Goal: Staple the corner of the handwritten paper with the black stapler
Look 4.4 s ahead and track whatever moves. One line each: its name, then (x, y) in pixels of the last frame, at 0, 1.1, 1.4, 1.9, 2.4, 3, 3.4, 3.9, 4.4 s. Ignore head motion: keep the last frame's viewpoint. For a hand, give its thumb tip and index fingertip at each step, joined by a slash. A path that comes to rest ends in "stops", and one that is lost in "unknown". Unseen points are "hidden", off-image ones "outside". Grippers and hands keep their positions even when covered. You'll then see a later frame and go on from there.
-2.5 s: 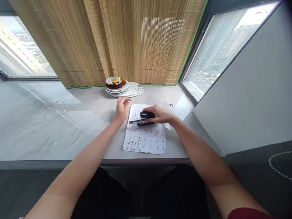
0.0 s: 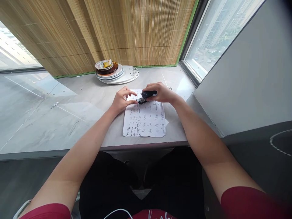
black stapler: (147, 96) (158, 91) (156, 93) (156, 93) (155, 94) stops
handwritten paper: (144, 116) (139, 125) (139, 127) (142, 129) (145, 138) (137, 140) (135, 141) (143, 135) (144, 134)
left hand: (140, 102)/(137, 96) (142, 109)/(147, 102) (143, 110)/(151, 103) (143, 111)/(149, 101) (143, 108)/(145, 98) (142, 109)/(145, 99) (143, 110)/(144, 102) (140, 104)/(142, 99) (143, 109)/(150, 106)
right hand: (145, 100)/(142, 96) (153, 93)/(151, 90) (151, 96)/(148, 93) (151, 96)/(148, 93) (149, 98)/(146, 94) stops

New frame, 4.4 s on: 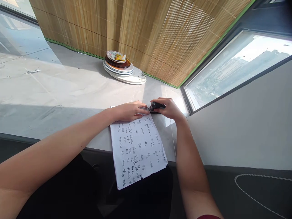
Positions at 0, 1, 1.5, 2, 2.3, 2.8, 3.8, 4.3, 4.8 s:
black stapler: (157, 107) (156, 109) (154, 108) (160, 107) (160, 104) (153, 106) (163, 121) stops
handwritten paper: (137, 144) (134, 142) (135, 142) (131, 142) (129, 140) (132, 130) stops
left hand: (143, 117)/(151, 117) (143, 116)/(151, 117) (143, 116)/(151, 117) (142, 116)/(148, 116) (141, 116)/(148, 115) (136, 95)/(141, 97) (124, 89)/(127, 91) (90, 90)/(88, 90) unknown
right hand: (153, 109)/(149, 105) (152, 110)/(148, 107) (151, 110)/(148, 110) (158, 111)/(160, 108) (158, 107)/(160, 106) (151, 107)/(153, 106) (167, 111)/(163, 109) (151, 107)/(151, 102) (90, 90)/(90, 88)

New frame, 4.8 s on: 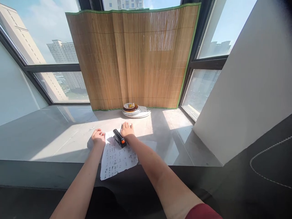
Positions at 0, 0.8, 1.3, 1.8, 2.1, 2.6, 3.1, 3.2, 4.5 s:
black stapler: (120, 139) (120, 139) (153, 134) (153, 136) (153, 136) (153, 135) (139, 134) (140, 133) (155, 140)
right hand: (121, 129)/(120, 128) (155, 125)/(154, 123) (156, 138)/(154, 134) (165, 130)/(165, 137) (162, 132)/(165, 138) (151, 139)/(150, 134) (139, 137)/(134, 137) (144, 135)/(138, 134) (162, 125)/(163, 121)

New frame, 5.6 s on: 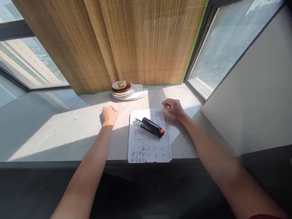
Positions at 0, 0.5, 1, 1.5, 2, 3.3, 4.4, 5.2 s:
black stapler: (152, 128) (152, 128) (152, 128) (152, 127) (152, 119) (151, 116) (149, 117) (163, 109)
left hand: (114, 111)/(114, 109) (117, 109)/(119, 108) (115, 110)/(116, 110) (130, 104)/(132, 103) (134, 106)/(134, 104) (142, 112)/(143, 113) (145, 120)/(145, 111) (142, 120)/(145, 119)
right hand: (164, 105)/(161, 106) (154, 115)/(153, 115) (155, 114)/(154, 111) (150, 130)/(142, 119) (152, 118)/(146, 109) (150, 117)/(143, 111) (151, 117)/(142, 113) (163, 107)/(157, 104)

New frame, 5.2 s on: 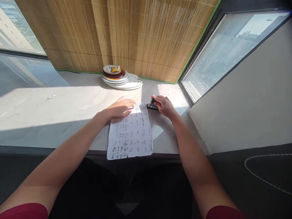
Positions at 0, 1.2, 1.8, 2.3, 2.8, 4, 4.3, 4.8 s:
black stapler: (154, 104) (148, 108) (146, 109) (144, 111) (146, 110) (144, 110) (144, 111) (146, 110)
handwritten paper: (131, 130) (135, 133) (134, 134) (130, 134) stops
left hand: (131, 112)/(135, 112) (138, 125)/(146, 117) (138, 126)/(148, 118) (139, 126)/(147, 119) (132, 126)/(142, 118) (134, 127)/(144, 119) stops
right hand: (155, 102)/(149, 98) (146, 109)/(139, 106) (145, 109)/(138, 107) (141, 111)/(134, 107) (143, 111)/(138, 105) (141, 111)/(137, 110) (142, 112)/(137, 111) (145, 110)/(140, 110)

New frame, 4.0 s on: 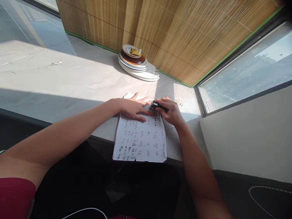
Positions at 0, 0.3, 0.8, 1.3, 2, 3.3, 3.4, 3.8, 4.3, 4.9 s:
black stapler: (159, 107) (159, 108) (162, 107) (159, 107) (158, 108) (172, 104) (173, 103) (170, 99) stops
handwritten paper: (141, 130) (141, 131) (140, 131) (140, 131) (141, 131) (136, 127) (137, 127) (135, 126) (136, 126) (137, 124)
left hand: (144, 122)/(155, 116) (144, 122)/(157, 116) (145, 123)/(157, 117) (145, 123)/(156, 118) (145, 123)/(156, 118) (143, 115)/(152, 111) (143, 114)/(153, 112) (149, 115)/(160, 114) (152, 116)/(160, 110) (130, 65)/(125, 79)
right hand: (156, 107)/(151, 104) (157, 108)/(152, 106) (160, 107)/(155, 105) (157, 108)/(152, 105) (156, 108)/(150, 105) (169, 106)/(171, 105) (169, 104)/(172, 104) (167, 101)/(171, 102) stops

